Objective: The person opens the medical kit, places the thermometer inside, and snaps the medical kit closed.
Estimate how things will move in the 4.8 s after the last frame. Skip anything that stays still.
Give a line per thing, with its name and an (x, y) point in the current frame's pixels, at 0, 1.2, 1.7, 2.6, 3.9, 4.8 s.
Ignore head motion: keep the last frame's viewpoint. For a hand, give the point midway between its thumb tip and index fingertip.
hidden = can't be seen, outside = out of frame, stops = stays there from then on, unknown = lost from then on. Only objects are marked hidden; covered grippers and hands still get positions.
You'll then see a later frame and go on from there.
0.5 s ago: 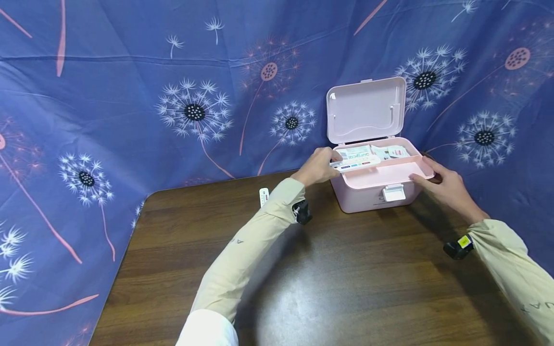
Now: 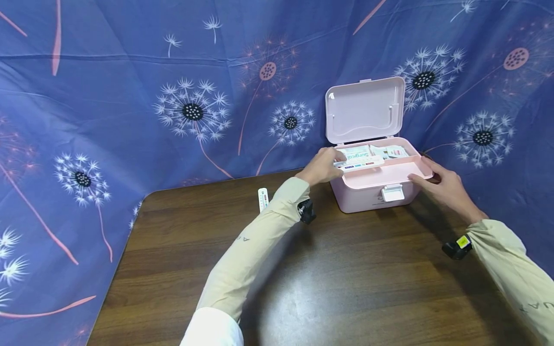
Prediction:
thermometer in white plastic case: (358, 164) (371, 165) (374, 167) stops
left hand: (350, 165) (360, 165) (365, 166) (365, 175) stops

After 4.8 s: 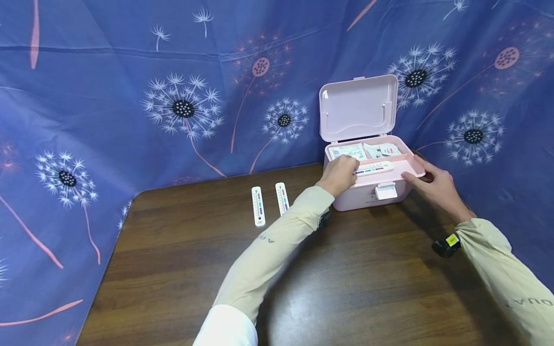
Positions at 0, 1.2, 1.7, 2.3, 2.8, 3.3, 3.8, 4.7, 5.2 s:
left hand: (358, 175) (363, 169) (356, 174) (342, 178) (336, 183) (330, 189) (326, 197) (315, 205) (307, 208)

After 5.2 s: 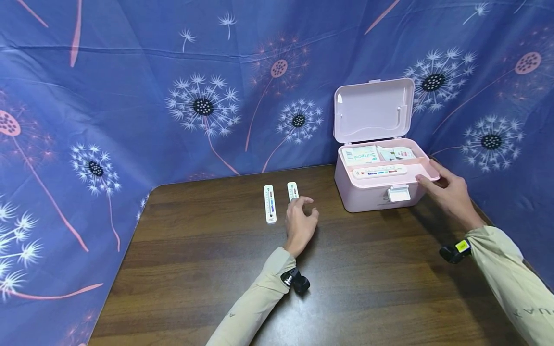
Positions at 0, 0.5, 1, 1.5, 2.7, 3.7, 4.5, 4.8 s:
thermometer in white plastic case: (293, 196) (293, 196) (295, 200) (295, 199) (298, 198) (304, 198) (308, 198) (309, 198)
left hand: (319, 207) (312, 208) (305, 209) (303, 210) (299, 215) (299, 210) stops

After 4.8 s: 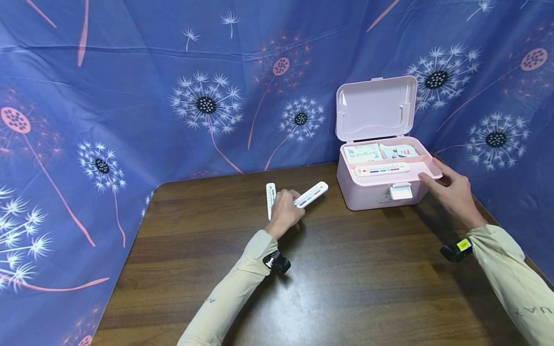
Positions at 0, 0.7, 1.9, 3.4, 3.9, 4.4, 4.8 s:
thermometer in white plastic case: (311, 195) (311, 194) (318, 190) (335, 182) (343, 180) (347, 178) (349, 176)
left hand: (305, 206) (307, 207) (312, 200) (327, 191) (336, 188) (340, 183) (342, 181)

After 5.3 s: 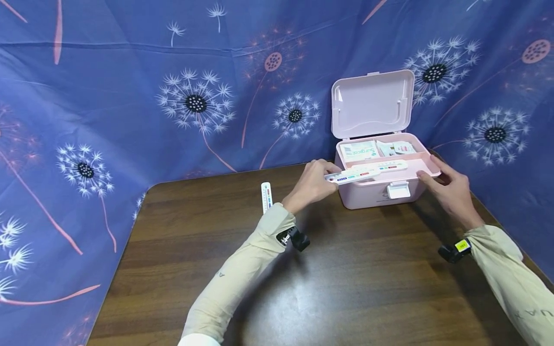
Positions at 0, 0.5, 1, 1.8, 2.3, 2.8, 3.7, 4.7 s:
thermometer in white plastic case: (352, 175) (356, 174) (362, 174) (368, 174) (373, 173) (380, 173) (386, 174) (390, 176)
left hand: (343, 179) (345, 177) (351, 177) (356, 177) (363, 177) (370, 174) (379, 176) (378, 180)

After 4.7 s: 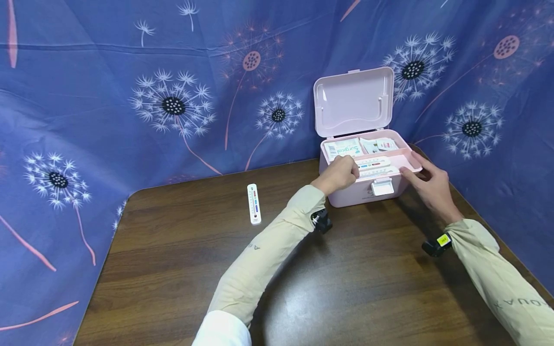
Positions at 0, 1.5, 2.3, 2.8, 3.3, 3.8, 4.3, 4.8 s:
left hand: (361, 177) (353, 178) (339, 187) (330, 192) (323, 196) (316, 202) (309, 203) (302, 206)

